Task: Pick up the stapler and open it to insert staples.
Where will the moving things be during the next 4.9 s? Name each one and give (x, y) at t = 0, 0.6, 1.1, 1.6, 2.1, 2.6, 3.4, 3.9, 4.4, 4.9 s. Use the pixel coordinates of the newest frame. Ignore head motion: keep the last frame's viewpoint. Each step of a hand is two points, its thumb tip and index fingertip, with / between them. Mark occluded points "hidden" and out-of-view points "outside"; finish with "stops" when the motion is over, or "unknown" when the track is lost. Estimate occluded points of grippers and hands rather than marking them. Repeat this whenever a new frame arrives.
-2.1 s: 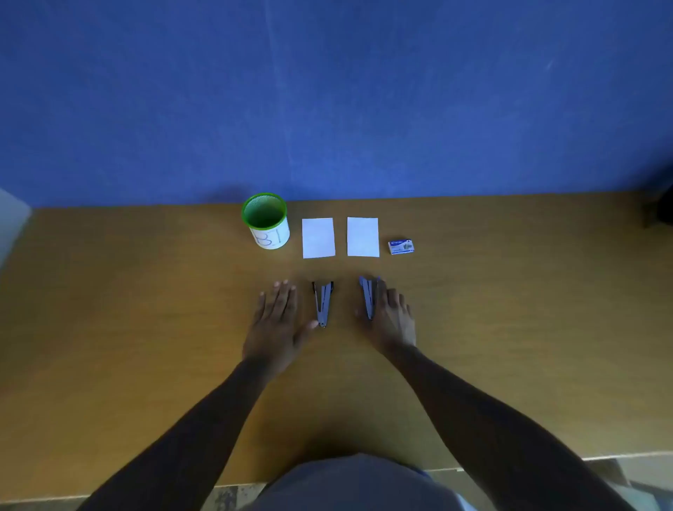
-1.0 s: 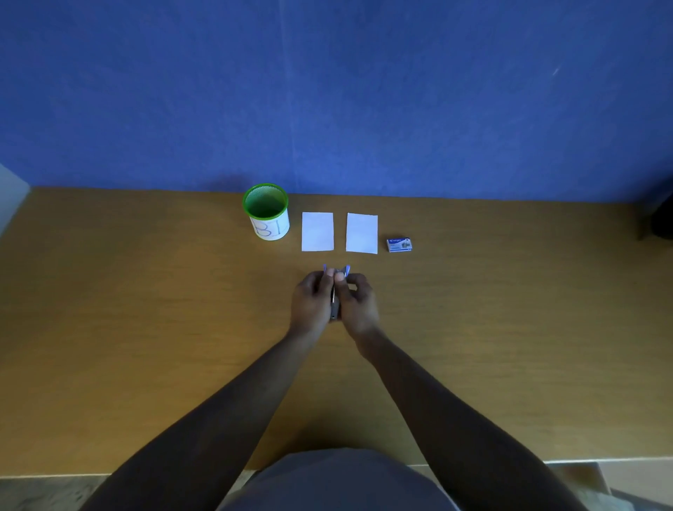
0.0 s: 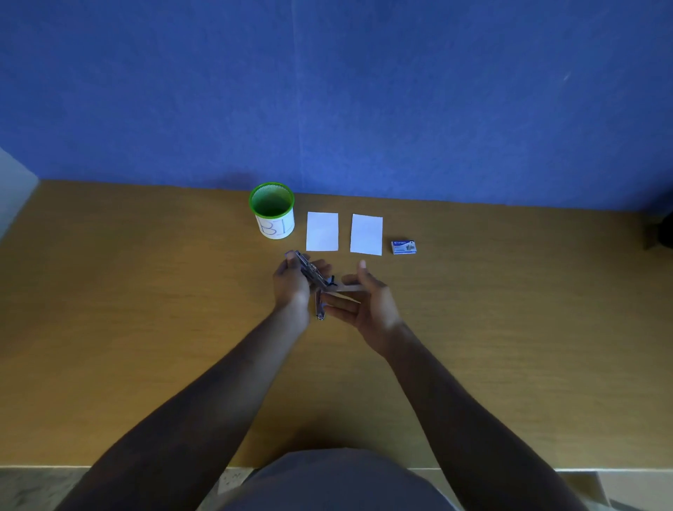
blue and silver stapler: (325, 282) (345, 300) (351, 301) (353, 306) (353, 308) (356, 302) stops
left hand: (290, 255)/(310, 259) (338, 255)/(340, 259) (347, 270)/(351, 250) (346, 277)/(350, 275) (356, 286)/(354, 275) (350, 273)/(355, 272) (351, 279)/(350, 265) (345, 272)/(346, 255) (347, 276)/(346, 269) (343, 274)/(339, 256)
right hand: (357, 262)/(338, 282) (343, 283)/(332, 288) (350, 285)/(337, 283) (352, 288)/(342, 292) (353, 291)/(339, 287) (356, 286)/(348, 290) (356, 284)/(344, 286) (354, 283)/(341, 290) stops

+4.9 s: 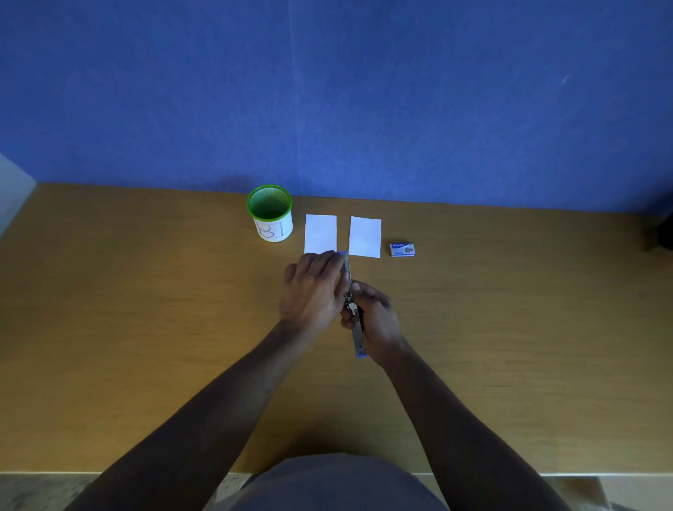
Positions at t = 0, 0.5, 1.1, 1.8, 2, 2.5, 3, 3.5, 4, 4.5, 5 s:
left hand: (341, 277)/(337, 259) (342, 282)/(340, 274) (341, 275)/(338, 257) (338, 271)/(334, 258) (324, 261)/(328, 259) (314, 280)/(339, 263) (316, 282)/(333, 249) (321, 285)/(339, 263) (329, 256)/(336, 268) (333, 259)/(338, 259) (333, 263)/(342, 260)
right hand: (352, 287)/(340, 297) (349, 292)/(340, 300) (349, 288)/(336, 298) (349, 288)/(338, 290) (349, 288)/(336, 289) (355, 296)/(343, 288) (350, 281)/(335, 284) (349, 292)/(333, 291) (345, 284)/(331, 286) (345, 284)/(332, 294) (347, 288)/(333, 288)

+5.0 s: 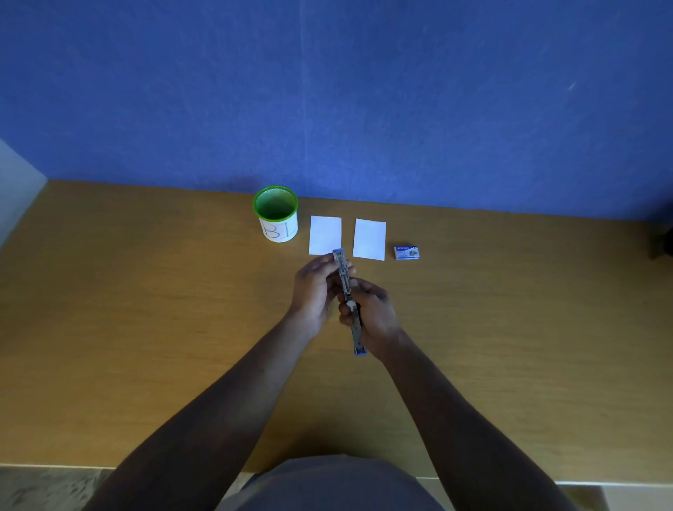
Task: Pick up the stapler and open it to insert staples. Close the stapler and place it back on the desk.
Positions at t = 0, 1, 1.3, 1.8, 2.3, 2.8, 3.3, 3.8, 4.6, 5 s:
blue and silver stapler: (350, 303) (355, 235) (351, 251) (382, 285) (376, 298) (372, 299) (373, 301) (377, 311) (368, 320) (368, 323)
left hand: (337, 264)/(346, 260) (325, 262)/(348, 252) (331, 262)/(347, 255) (312, 253)/(335, 241) (261, 181)/(276, 176) (267, 165)/(270, 159) (316, 185)/(314, 180) (371, 300)/(380, 287) (373, 303)/(370, 302) (375, 308)/(373, 304)
right hand: (351, 288)/(336, 288) (371, 265)/(364, 250) (369, 275)/(359, 258) (383, 267)/(375, 279) (375, 274)/(363, 278) (373, 274)/(362, 282) (374, 277)/(361, 280) (379, 288)/(366, 285) (413, 259)/(423, 252) (396, 254)/(417, 252)

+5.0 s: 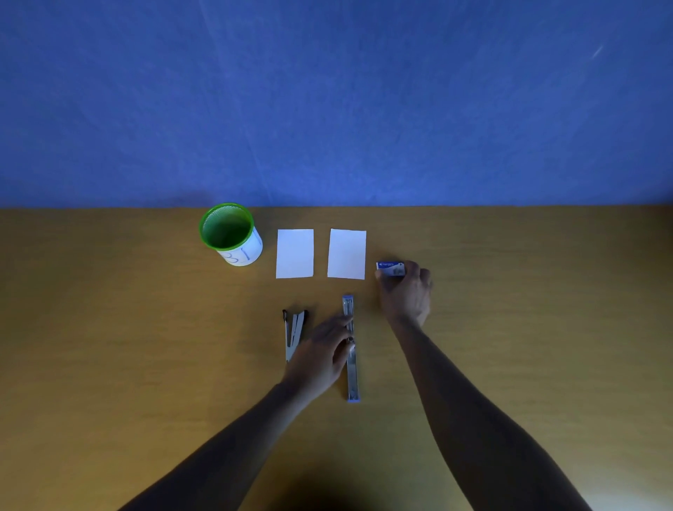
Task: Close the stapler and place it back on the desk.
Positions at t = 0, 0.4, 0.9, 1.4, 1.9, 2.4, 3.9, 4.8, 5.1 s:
small blue staple box: (390, 269) (396, 277) (344, 314) (352, 334) (353, 347) (345, 346) (388, 336) (371, 332) (362, 337)
left hand: (353, 344)/(350, 338) (349, 330)/(339, 304) (345, 325)/(338, 294) (333, 348)/(331, 318) (330, 350)/(331, 341) (321, 337)/(326, 334) (337, 324)/(324, 310) (357, 326)/(357, 317) (356, 331)/(355, 323)
right hand: (378, 272)/(404, 266) (388, 280)/(409, 274) (350, 316)/(362, 317) (362, 329)/(371, 331) (360, 338)/(369, 343) (352, 336)/(363, 343) (394, 333)/(406, 338) (377, 325)/(378, 311) (362, 330)/(361, 321)

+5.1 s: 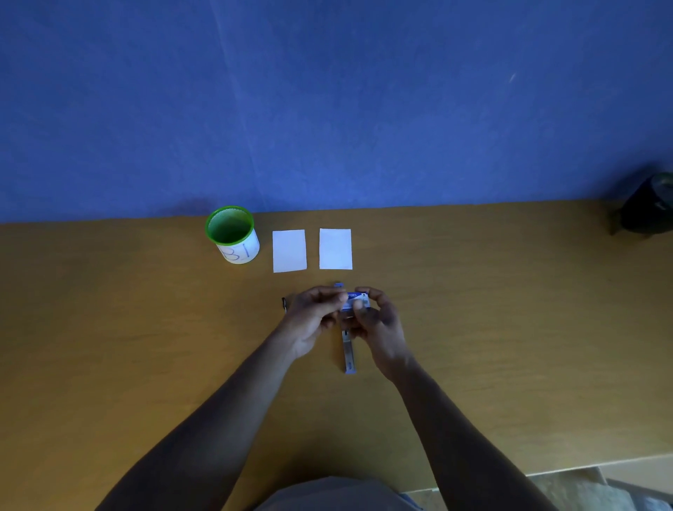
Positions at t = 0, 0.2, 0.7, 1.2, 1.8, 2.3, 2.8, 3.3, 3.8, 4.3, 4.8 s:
small blue staple box: (355, 301) (352, 300) (385, 278) (388, 248) stops
left hand: (350, 300)/(348, 295) (342, 291)/(344, 289) (348, 316)/(350, 301) (348, 316)/(347, 314) (346, 315)/(346, 313) (351, 318)/(352, 301) (330, 313)/(328, 306) (326, 311)/(328, 306) (346, 300)/(346, 300) (348, 307)/(350, 309) (346, 306)/(338, 293)
right hand: (354, 300)/(353, 295) (351, 302)/(353, 295) (385, 278)/(394, 268) (391, 248)/(404, 243) (371, 283)/(368, 290) (351, 311)/(343, 317) (354, 318)/(345, 319) (350, 318)/(343, 321) (344, 316)/(334, 320) stops

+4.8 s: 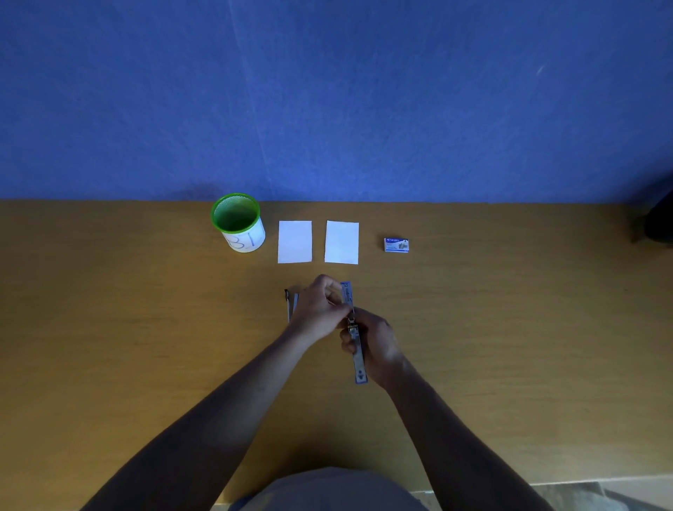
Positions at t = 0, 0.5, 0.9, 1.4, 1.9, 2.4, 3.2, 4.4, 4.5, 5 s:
blue and silver stapler: (354, 333) (352, 334) (358, 329) (352, 325) (352, 328) (342, 305) (350, 310) (350, 300) (353, 297) (364, 298)
left hand: (350, 302)/(342, 288) (335, 281)/(334, 282) (357, 316)/(358, 309) (346, 294)/(347, 295) (347, 293)/(338, 288) (342, 304)/(343, 297) (351, 297)/(356, 298) (355, 297)/(357, 288) (354, 288)/(359, 287) (342, 252)/(339, 219)
right hand: (347, 313)/(336, 315) (346, 316)/(330, 316) (350, 310)/(349, 321) (353, 303)/(341, 313) (352, 306)/(332, 306) (352, 293)/(329, 304) (349, 281)/(338, 297) (356, 273)/(343, 292) (359, 271)/(346, 291) (368, 271)/(357, 283)

